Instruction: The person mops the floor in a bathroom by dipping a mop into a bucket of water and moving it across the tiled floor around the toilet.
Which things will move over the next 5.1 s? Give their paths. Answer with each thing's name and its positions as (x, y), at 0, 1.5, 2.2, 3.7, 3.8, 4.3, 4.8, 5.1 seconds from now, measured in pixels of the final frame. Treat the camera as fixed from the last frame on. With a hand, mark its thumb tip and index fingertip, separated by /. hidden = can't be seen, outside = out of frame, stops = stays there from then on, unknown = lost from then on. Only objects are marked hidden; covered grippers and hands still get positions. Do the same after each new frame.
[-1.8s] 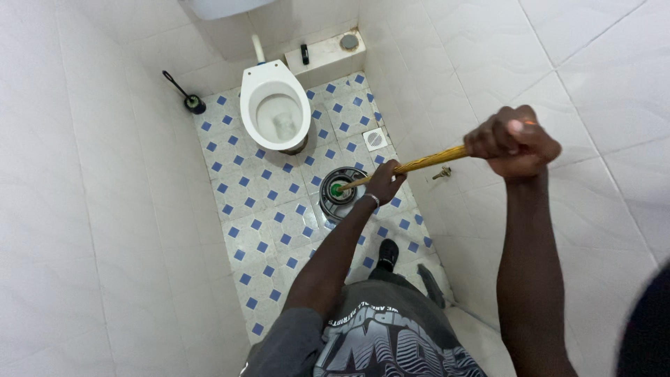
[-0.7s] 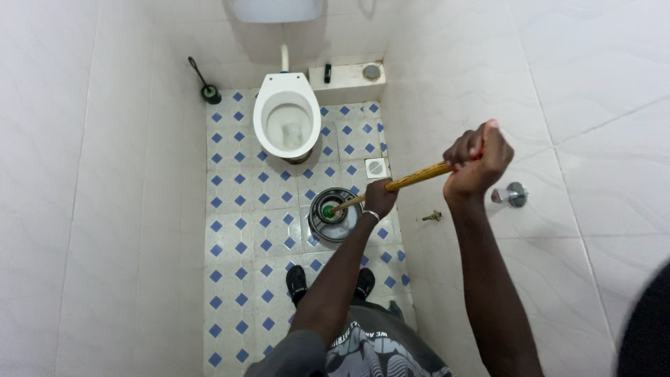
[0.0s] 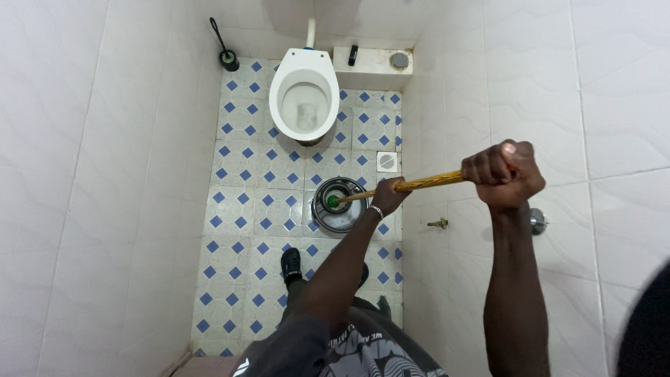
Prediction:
string mop with yellow wooden handle: (415, 184) (405, 189) (394, 198) (396, 192) (404, 191) (398, 203) (386, 188) (403, 184)
left hand: (412, 189)/(404, 190) (406, 192)/(401, 194) (394, 202)/(391, 203) (401, 197)/(395, 200) (405, 194)/(400, 197) (402, 206)/(394, 207) (396, 192)/(384, 193) (410, 178)/(398, 192)
right hand: (513, 145)/(513, 177) (484, 140)/(488, 174) (466, 161)/(459, 191) (450, 167)/(457, 192) (465, 170)/(481, 191) (461, 181)/(461, 204) (437, 150)/(435, 177) (470, 144)/(466, 171)

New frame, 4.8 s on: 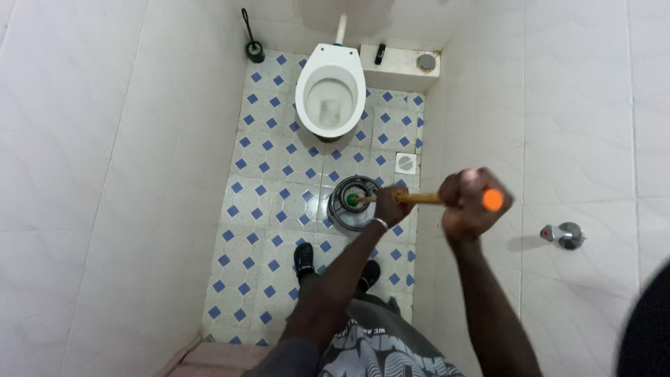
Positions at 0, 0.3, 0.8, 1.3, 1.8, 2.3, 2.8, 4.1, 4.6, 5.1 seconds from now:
string mop with yellow wooden handle: (412, 198) (433, 196) (430, 205) (414, 203) (412, 210) (425, 200) (406, 207) (420, 222) (398, 184) (269, 141)
left hand: (418, 199)/(405, 200) (434, 187)/(421, 201) (431, 203)/(421, 203) (412, 202)/(413, 204) (412, 217)/(408, 214) (425, 209)/(416, 203) (414, 204)/(405, 207) (425, 222)/(418, 222) (398, 186)/(394, 189) (307, 146)/(299, 146)
right hand: (482, 170)/(475, 197) (527, 170)/(516, 197) (523, 182)/(501, 203) (467, 207)/(477, 224) (474, 206)/(465, 232) (505, 191)/(491, 211) (453, 220)/(458, 233) (529, 234)/(491, 239) (575, 170)/(544, 208) (231, 169)/(268, 184)

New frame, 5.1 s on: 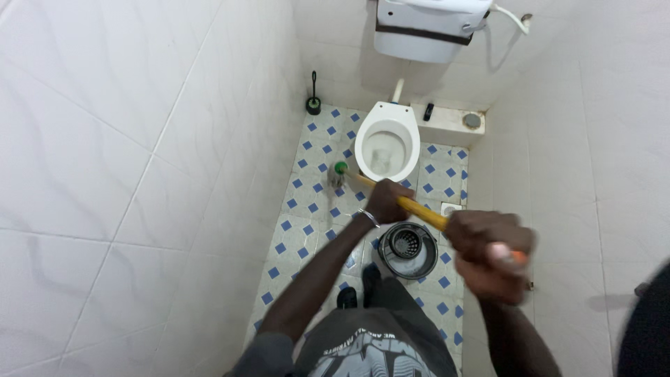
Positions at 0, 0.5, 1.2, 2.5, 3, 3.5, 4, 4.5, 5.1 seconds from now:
string mop with yellow wooden handle: (414, 207) (359, 151) (333, 58) (336, 57) (337, 68) (312, 71) (324, 67) (339, 72) (319, 66)
left hand: (414, 206)/(405, 205) (367, 173)/(359, 168) (349, 80)/(337, 85) (348, 82)/(347, 82) (347, 90)/(346, 92) (320, 98)/(319, 95) (333, 95)/(334, 88) (348, 108)/(345, 107) (327, 96)/(325, 93)
right hand: (484, 252)/(485, 262) (372, 142)/(383, 158) (319, 62)/(330, 60) (309, 30)/(316, 37) (316, 42)/(319, 52) (289, 54)/(291, 60) (298, 50)/(305, 56) (321, 32)/(323, 41) (306, 35)/(310, 39)

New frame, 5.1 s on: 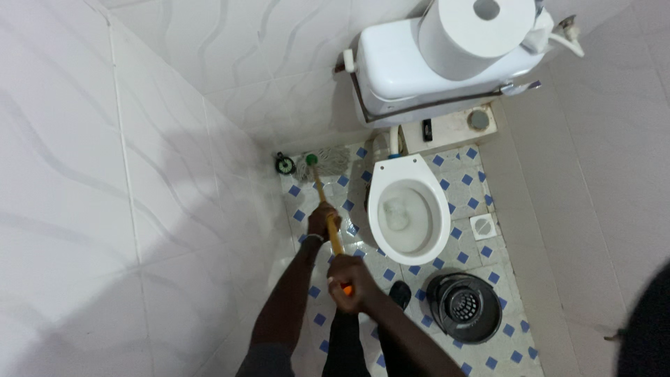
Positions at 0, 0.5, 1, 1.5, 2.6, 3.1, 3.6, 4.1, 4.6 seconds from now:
string mop with yellow wooden handle: (333, 230) (365, 237) (321, 247) (325, 250) (313, 290) (353, 303) (341, 315) (348, 335) (414, 348)
left hand: (339, 217)/(336, 216) (374, 228)/(367, 226) (327, 238)/(322, 237) (330, 228)/(327, 232) (323, 269)/(317, 269) (355, 270)/(353, 275) (344, 290)/(341, 286) (350, 298)/(346, 300) (409, 316)/(402, 314)
right hand: (333, 282)/(343, 290) (364, 272)/(373, 285) (328, 284)/(337, 300) (319, 296)/(335, 304) (311, 358)/(322, 365) outside outside outside outside

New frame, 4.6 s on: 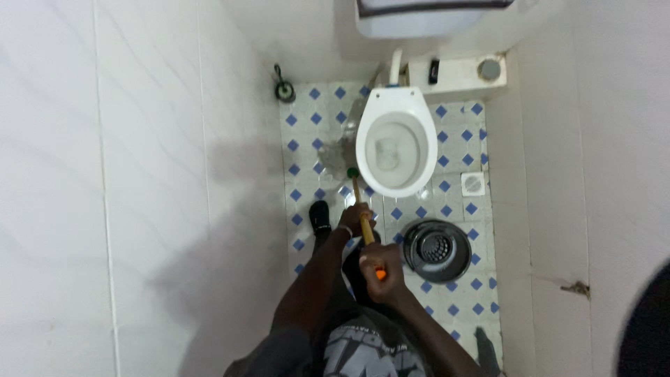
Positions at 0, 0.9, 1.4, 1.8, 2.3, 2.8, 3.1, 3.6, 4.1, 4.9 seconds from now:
string mop with yellow wooden handle: (366, 228) (334, 214) (380, 239) (355, 267) (312, 280) (374, 272) (371, 280) (323, 247) (321, 224) (307, 124)
left hand: (374, 225)/(367, 222) (345, 208)/(339, 208) (392, 237)/(389, 234) (353, 258)/(349, 251) (327, 257)/(321, 259) (390, 260)/(381, 259) (376, 270)/(372, 265) (332, 229)/(326, 229) (327, 203)/(323, 207) (318, 128)/(317, 136)
right hand: (365, 260)/(370, 271) (346, 227)/(359, 242) (387, 253)/(393, 277) (373, 297)/(369, 307) (300, 330)/(314, 340) (357, 317)/(372, 331) (371, 329)/(384, 338) (326, 299)/(341, 303) (317, 279)/(339, 271) (281, 117)/(302, 111)

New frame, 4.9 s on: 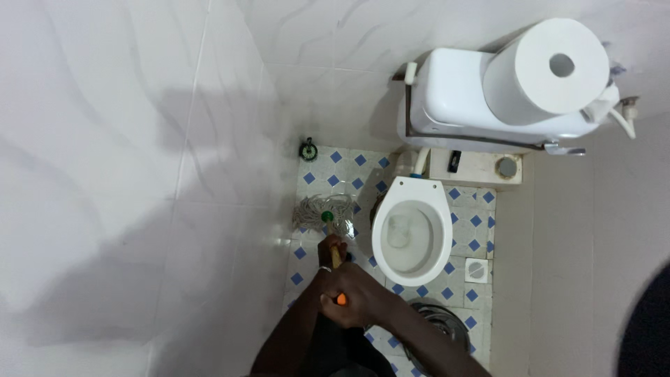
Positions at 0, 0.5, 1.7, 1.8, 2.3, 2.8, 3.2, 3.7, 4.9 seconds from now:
string mop with yellow wooden handle: (336, 257) (355, 229) (373, 224) (364, 228) (340, 254) (369, 226) (374, 229) (323, 254) (350, 276)
left hand: (340, 232)/(337, 239) (356, 210)/(358, 203) (379, 216)/(376, 210) (371, 218)/(368, 211) (341, 243)/(339, 239) (375, 212)/(373, 204) (386, 225)/(380, 219) (330, 245)/(327, 243) (355, 263)/(349, 263)
right hand: (324, 302)/(347, 303) (354, 293)/(367, 292) (371, 277)/(386, 279) (361, 283)/(376, 283) (348, 299)/(367, 299) (362, 271)/(374, 276) (359, 264)/(373, 269) (319, 308)/(338, 310) (353, 330)/(368, 335)

